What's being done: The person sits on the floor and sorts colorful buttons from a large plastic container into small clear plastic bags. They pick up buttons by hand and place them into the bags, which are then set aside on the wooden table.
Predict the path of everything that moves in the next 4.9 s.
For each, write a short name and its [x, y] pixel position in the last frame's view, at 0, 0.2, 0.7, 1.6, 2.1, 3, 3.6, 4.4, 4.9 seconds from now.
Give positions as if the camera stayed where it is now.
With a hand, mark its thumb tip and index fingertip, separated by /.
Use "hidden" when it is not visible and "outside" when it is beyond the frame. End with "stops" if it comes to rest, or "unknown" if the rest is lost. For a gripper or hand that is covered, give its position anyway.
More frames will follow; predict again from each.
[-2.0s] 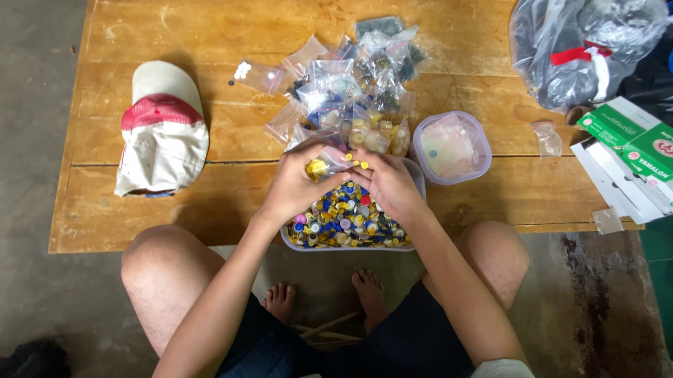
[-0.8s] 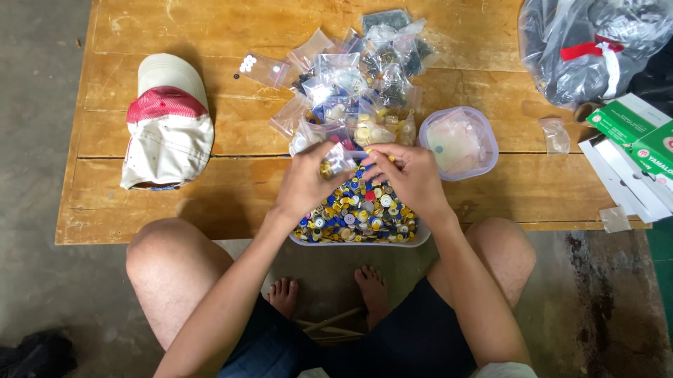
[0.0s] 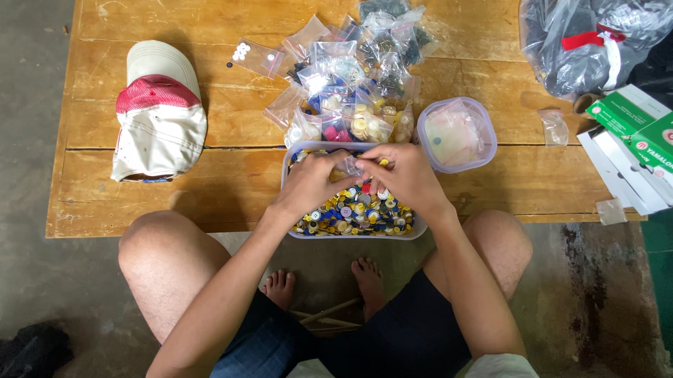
small clear bag of yellow buttons: [344, 168] [343, 166] [340, 161] [338, 161] [338, 154] [337, 159] [315, 145] [306, 144] [305, 152]
small yellow button: [375, 150] [378, 152] [370, 152] [361, 155] [356, 157] [346, 156] hidden hidden hidden
left hand: [357, 184]/[352, 170] [358, 181]/[353, 170] [359, 175]/[351, 169] [362, 174]/[350, 166] [366, 163]/[357, 157] [358, 173]/[351, 152] [326, 129]/[316, 114] [290, 111]/[321, 122] [295, 123]/[324, 130]
right hand: [365, 164]/[360, 160] [378, 154]/[363, 143] [374, 154]/[361, 136] [359, 154]/[362, 140] [362, 150]/[361, 140] [351, 153]/[348, 156] [376, 170]/[365, 163] [354, 171]/[353, 168] [348, 177]/[348, 169]

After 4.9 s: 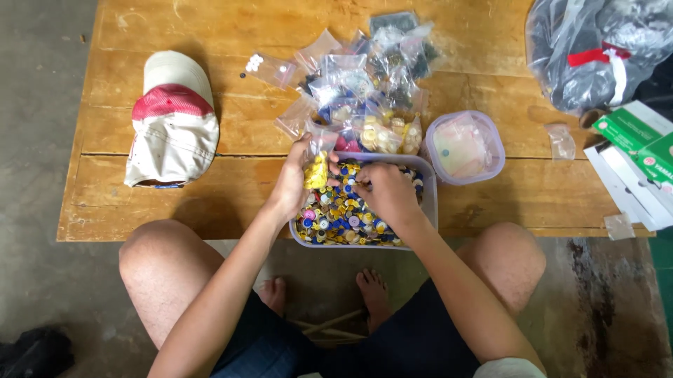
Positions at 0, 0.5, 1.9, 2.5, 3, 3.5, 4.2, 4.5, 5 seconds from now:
small clear bag of yellow buttons: [318, 164] [320, 162] [328, 155] [340, 178] [348, 190] [344, 184] [337, 171] [341, 173] [343, 179]
small yellow button: hidden hidden hidden hidden hidden [365, 183] [361, 172] [366, 165] [357, 176]
left hand: [309, 135]/[336, 142] [313, 136]/[337, 157] [335, 148]/[339, 144] [346, 188]/[348, 176] [333, 196]/[354, 186] [339, 192]/[355, 184] [358, 180]/[359, 178] [367, 181]/[365, 170] [366, 191]/[362, 184]
right hand: [358, 188]/[358, 181] [365, 177]/[359, 172] [365, 185]/[363, 181] [367, 187]/[363, 182] [364, 199]/[360, 196] [365, 189]/[360, 183] [369, 177]/[360, 171] [373, 170]/[366, 162] [360, 176]/[354, 171]

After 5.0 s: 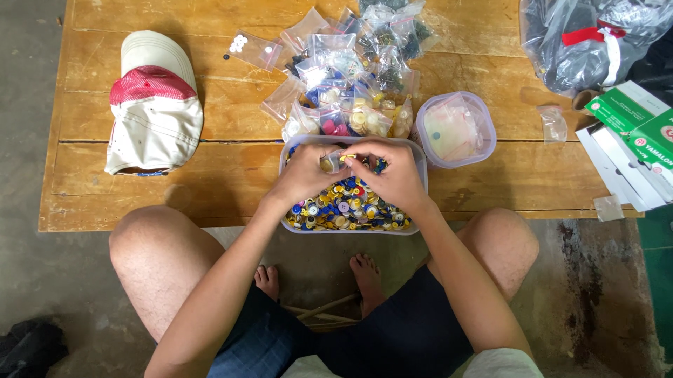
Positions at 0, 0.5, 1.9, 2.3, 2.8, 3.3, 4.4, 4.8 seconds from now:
small clear bag of yellow buttons: [330, 162] [335, 163] [339, 173] [340, 176] [345, 176] [350, 182] [344, 169] [334, 155]
left hand: [354, 174]/[351, 167] [358, 178]/[356, 157] [331, 177]/[340, 171] [328, 178]/[342, 178] [337, 183]/[355, 176] [343, 185]/[353, 179] [342, 179]/[357, 170] [351, 163]/[353, 160]
right hand: [348, 158]/[341, 152] [353, 156]/[349, 146] [367, 178]/[366, 176] [363, 176]/[362, 172] [370, 175]/[369, 170] [369, 180]/[365, 172] [366, 164]/[366, 158] [362, 162]/[358, 152]

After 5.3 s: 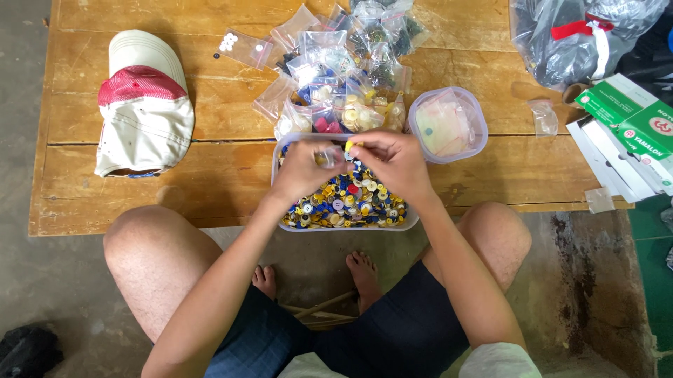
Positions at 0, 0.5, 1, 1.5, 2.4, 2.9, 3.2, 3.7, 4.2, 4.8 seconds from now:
small clear bag of yellow buttons: [328, 156] [330, 160] [301, 129] [312, 164] [320, 174] [322, 174] [325, 175] [323, 167] [321, 162] [317, 161]
left hand: [352, 165]/[348, 164] [360, 169]/[350, 168] [313, 116]/[318, 142] [320, 176]/[323, 162] [317, 191]/[323, 165] [319, 187]/[321, 168] [316, 185]/[321, 171] [318, 177]/[323, 166] [315, 174]/[322, 156] [311, 169]/[317, 156]
right hand: [356, 155]/[348, 142] [356, 156]/[335, 153] [344, 173]/[335, 168] [345, 179]/[340, 175] [336, 191]/[334, 190] [335, 186]/[336, 182] [337, 184]/[337, 178] [339, 180]/[337, 170] [347, 170]/[346, 165] [334, 176]/[335, 172]

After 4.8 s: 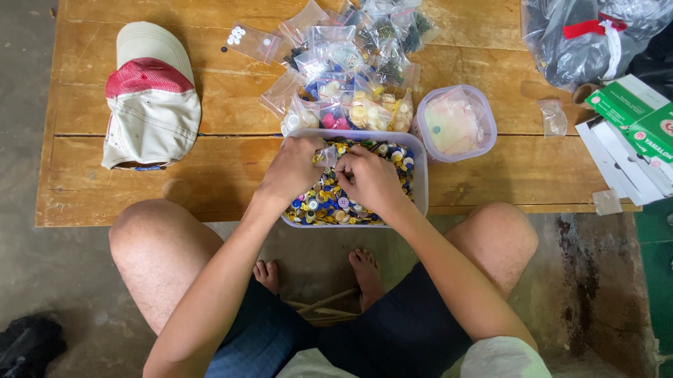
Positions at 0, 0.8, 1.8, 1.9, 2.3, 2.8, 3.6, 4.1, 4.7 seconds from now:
small clear bag of yellow buttons: [324, 158] [319, 158] [319, 146] [319, 145] [321, 140] [321, 140] [329, 154] [312, 132] [321, 141]
small yellow button: hidden hidden [337, 150] [338, 148] [343, 144] [349, 143] hidden hidden hidden
left hand: [318, 166]/[324, 153] [305, 169]/[309, 159] [331, 150]/[334, 154] [329, 155]/[333, 156] [334, 146]/[341, 139] [341, 145]/[344, 137] [351, 165]/[348, 154] [339, 135]/[328, 121] [334, 122]/[340, 111]
right hand: [340, 173]/[341, 169] [324, 177]/[326, 173] [345, 156]/[340, 145] [346, 155]/[341, 142] [346, 153]/[342, 139] [349, 149]/[346, 137] [346, 157]/[332, 144] [347, 178]/[343, 174] [345, 191]/[343, 184]

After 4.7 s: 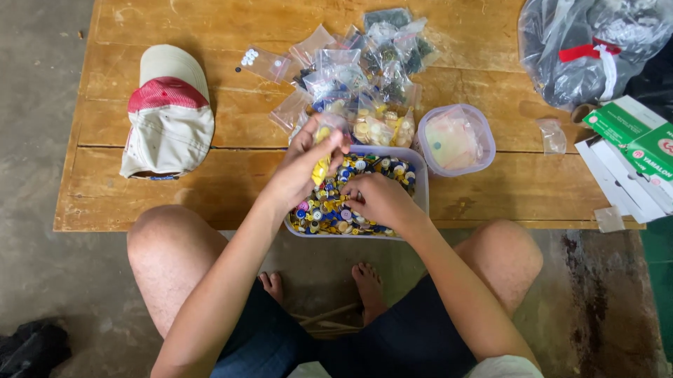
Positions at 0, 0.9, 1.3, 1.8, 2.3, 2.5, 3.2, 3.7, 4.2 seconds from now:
small clear bag of yellow buttons: [325, 152] [331, 143] [328, 142] [340, 154] [341, 160] [338, 156] [319, 147] [319, 153] [322, 154]
small yellow button: [344, 197] [360, 149] [360, 150] [367, 148] [364, 150] hidden hidden hidden hidden
left hand: [337, 135]/[343, 125] [356, 150]/[348, 127] [352, 147]/[345, 129] [364, 156]/[364, 139] [363, 158]/[367, 144] [359, 157]/[364, 141] [324, 127]/[328, 124] [332, 129]/[323, 121] [330, 129]/[337, 133]
right hand: [348, 202]/[345, 195] [360, 155]/[358, 146] [363, 155]/[361, 145] [370, 153]/[369, 143] [369, 151]/[367, 146] [367, 151]/[354, 147] [329, 210]/[323, 208] [387, 183]/[387, 173] [364, 180]/[348, 170]

